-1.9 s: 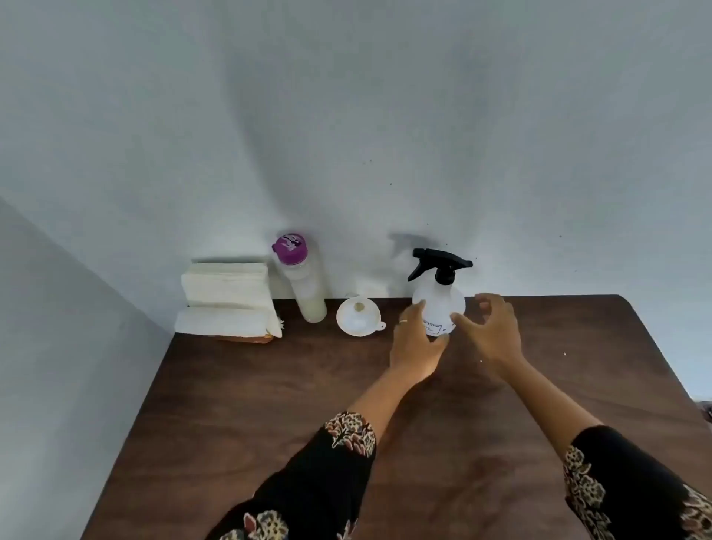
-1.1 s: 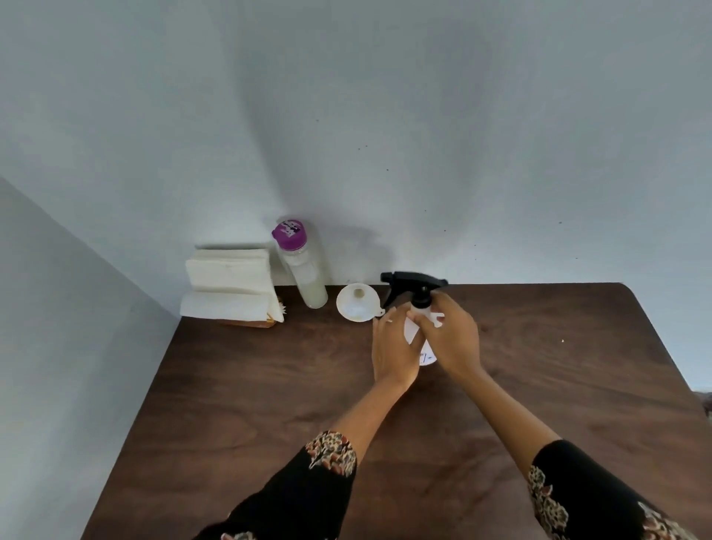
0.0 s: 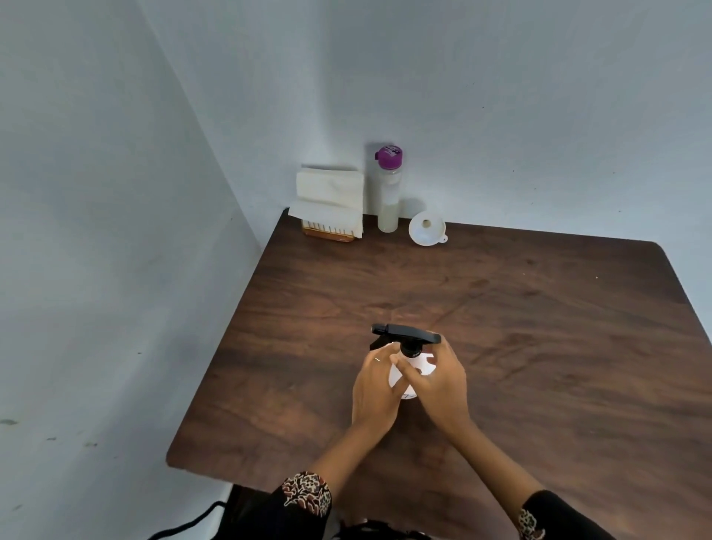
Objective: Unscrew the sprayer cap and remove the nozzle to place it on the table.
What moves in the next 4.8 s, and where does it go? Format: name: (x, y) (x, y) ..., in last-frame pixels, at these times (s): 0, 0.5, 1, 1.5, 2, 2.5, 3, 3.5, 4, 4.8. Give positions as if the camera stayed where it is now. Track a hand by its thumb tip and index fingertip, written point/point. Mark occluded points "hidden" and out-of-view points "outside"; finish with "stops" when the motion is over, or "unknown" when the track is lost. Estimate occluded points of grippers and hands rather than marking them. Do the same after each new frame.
black sprayer nozzle with tube: (407, 337) (407, 336) (411, 343) (411, 343) (408, 343) (419, 308) (435, 277) (492, 229) (526, 240) (456, 341)
right hand: (393, 356)/(409, 338) (395, 342)/(417, 330) (399, 355)/(418, 304) (407, 358)/(417, 306) (398, 352)/(415, 308) (415, 323)/(429, 279) (428, 298)/(446, 246) (469, 247)/(505, 207) (511, 263)/(530, 251) (450, 351)/(473, 350)

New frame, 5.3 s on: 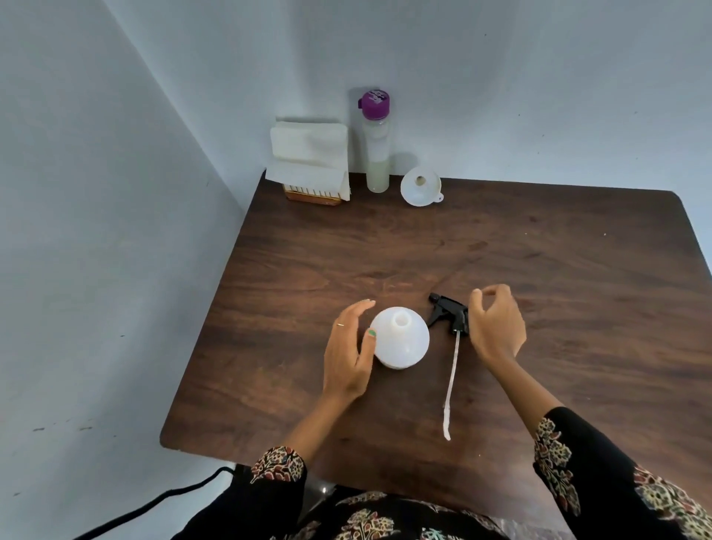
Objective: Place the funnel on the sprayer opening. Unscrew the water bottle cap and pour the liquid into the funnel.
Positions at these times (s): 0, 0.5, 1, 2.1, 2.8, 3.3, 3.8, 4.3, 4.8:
white funnel: (421, 186) (421, 186) (420, 185) (419, 294) (403, 304) stops
clear water bottle: (377, 156) (377, 156) (377, 156) (377, 156) (377, 156) (377, 156) (377, 156) (381, 156) (382, 191)
left hand: (371, 327)/(371, 302) (405, 209)/(392, 194) (410, 198)/(402, 179) (411, 341)/(404, 311) (410, 329)/(401, 311) (370, 327)/(371, 293) (385, 188)/(361, 168) (394, 144)/(373, 130) (399, 172)/(377, 147)
right hand: (481, 289)/(486, 293) (439, 217)/(453, 195) (430, 198)/(440, 172) (437, 268)/(422, 262) (421, 276)/(411, 266) (440, 245)/(435, 245) (390, 116)/(392, 106) (363, 117)/(381, 94) (345, 122)/(386, 99)

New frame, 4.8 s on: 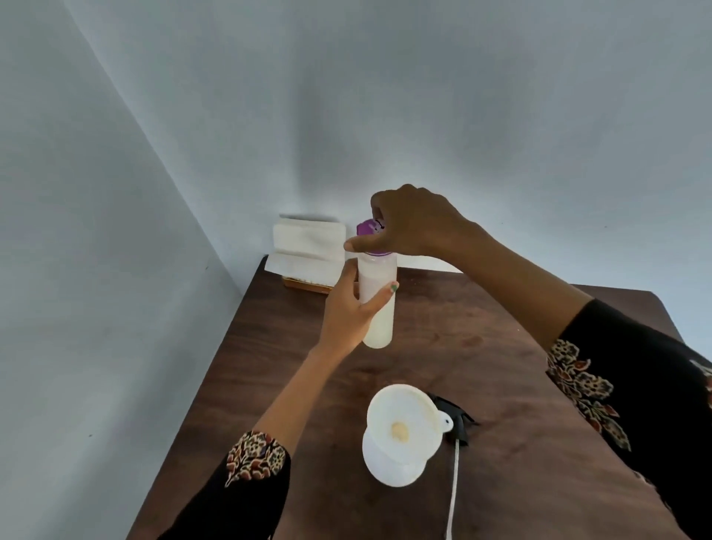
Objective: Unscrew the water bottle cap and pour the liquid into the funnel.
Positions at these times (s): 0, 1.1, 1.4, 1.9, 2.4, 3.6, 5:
clear water bottle: (377, 298) (372, 336) (376, 333) (378, 333) (377, 333) (368, 327) (473, 346)
purple bottle cap: (373, 235) (369, 287) (378, 289) (371, 285) (374, 292) (493, 477) (494, 486)
left hand: (393, 283)/(373, 257) (392, 324)/(372, 285) (394, 325)/(376, 284) (395, 325)/(377, 285) (394, 327)/(376, 285) (385, 337)/(369, 299) (382, 397)/(382, 399)
right hand: (344, 244)/(382, 224) (361, 304)/(349, 277) (348, 284)/(368, 265) (344, 309)/(347, 257) (351, 296)/(369, 265) (485, 488)/(493, 479) (469, 387)/(479, 331)

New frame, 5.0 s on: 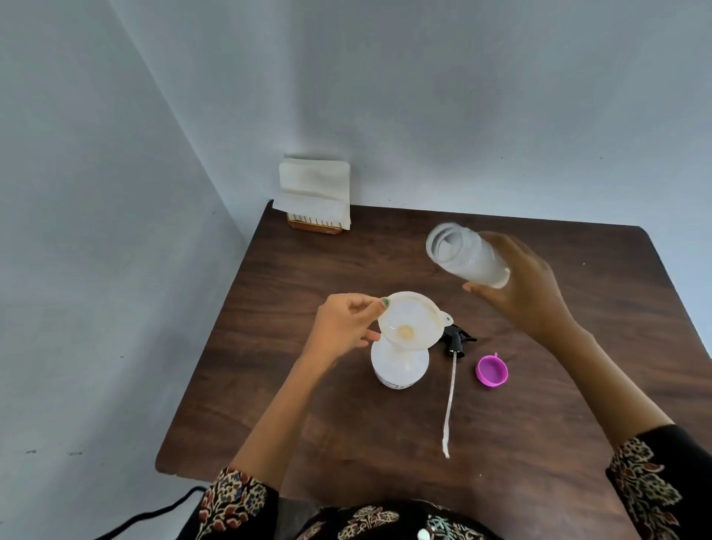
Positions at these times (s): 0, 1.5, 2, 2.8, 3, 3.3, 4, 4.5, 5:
clear water bottle: (469, 256) (471, 272) (475, 269) (477, 267) stops
right hand: (466, 288)/(476, 238) (471, 284)/(461, 254) (472, 283)/(465, 249) (473, 274)/(468, 246) (471, 276)/(468, 246) (474, 272)/(470, 244) (469, 274)/(467, 244) (474, 268)/(467, 242) (472, 269)/(467, 243)

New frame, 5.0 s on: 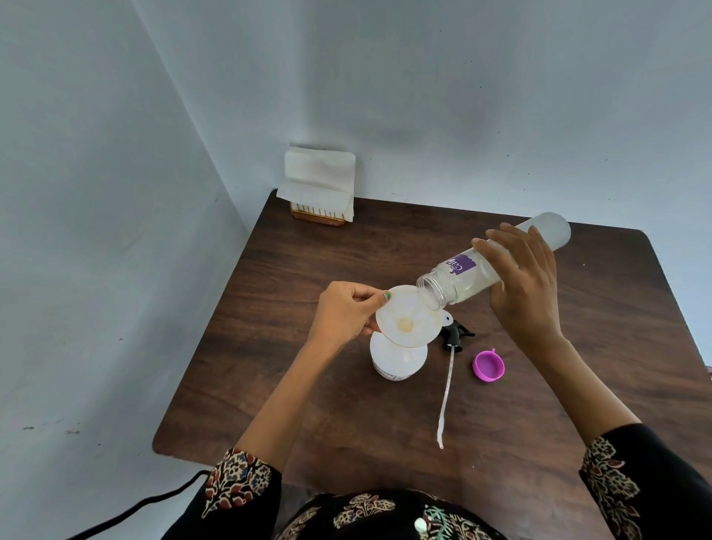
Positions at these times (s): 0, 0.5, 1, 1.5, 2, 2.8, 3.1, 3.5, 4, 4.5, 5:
white funnel: (408, 316) (408, 315) (408, 316) (408, 317) (408, 317) (422, 306) (422, 307) (429, 308) (424, 303) stops
clear water bottle: (492, 261) (493, 260) (493, 259) (493, 259) (494, 258) (503, 254) (494, 266) (482, 269) (506, 191) (463, 175) (442, 185)
left hand: (386, 291)/(388, 291) (386, 293)/(387, 291) (388, 293)/(388, 290) (392, 291)/(392, 290) (390, 290)/(391, 289) (400, 282)/(402, 280) (401, 283)/(403, 282) (406, 283)/(407, 283) (452, 246)/(429, 201) (484, 227)/(455, 185) (462, 234)/(434, 194)
right hand: (484, 266)/(480, 240) (487, 265)/(482, 239) (483, 265)/(482, 239) (485, 266)/(482, 240) (487, 265)/(482, 238) (503, 258)/(492, 234) (495, 277)/(485, 245) (478, 292)/(489, 248) (468, 211)/(504, 177) (510, 170)/(512, 164) (477, 367)/(494, 342)

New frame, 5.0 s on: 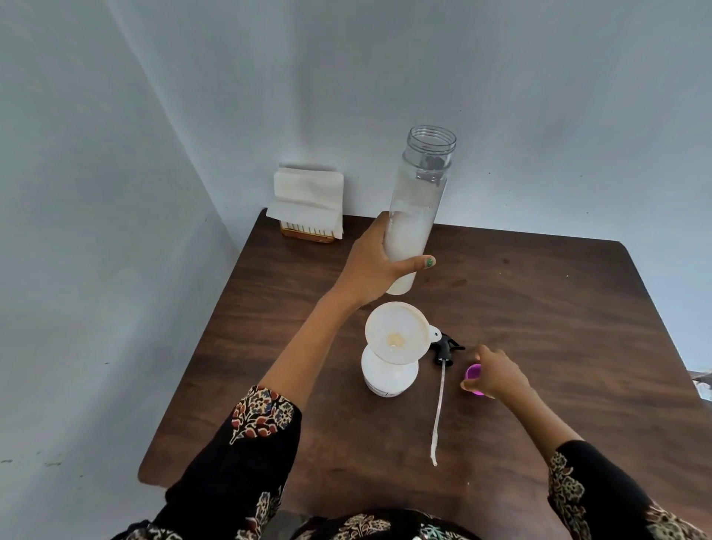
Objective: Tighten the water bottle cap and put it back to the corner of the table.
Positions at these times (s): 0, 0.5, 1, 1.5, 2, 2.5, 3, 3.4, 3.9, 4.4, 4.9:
clear water bottle: (415, 212) (409, 205) (412, 160) (411, 174) (406, 178) (409, 188) (415, 197) (417, 199) (409, 197) (402, 192) (404, 192)
purple bottle cap: (476, 379) (491, 197) outside outside outside (451, 1) (454, 17) (456, 29) (445, 28) (443, 3) (439, 9)
left hand: (435, 258)/(409, 220) (434, 242)/(409, 201) (446, 180)/(411, 140) (436, 199)/(411, 152) (432, 203)/(407, 156) (431, 213)/(408, 166) (438, 221)/(417, 176) (438, 225)/(417, 180) (430, 222)/(412, 176) stops
right hand: (461, 386)/(477, 360) (477, 200)/(482, 185) (435, 51)/(458, 3) (465, 87)/(419, 41) (427, 93)/(390, 60) (423, 114)/(410, 91) (437, 130)/(412, 100) (403, 133)/(419, 96) (430, 140)/(403, 99) (438, 118)/(390, 95) (394, 79)/(416, 79)

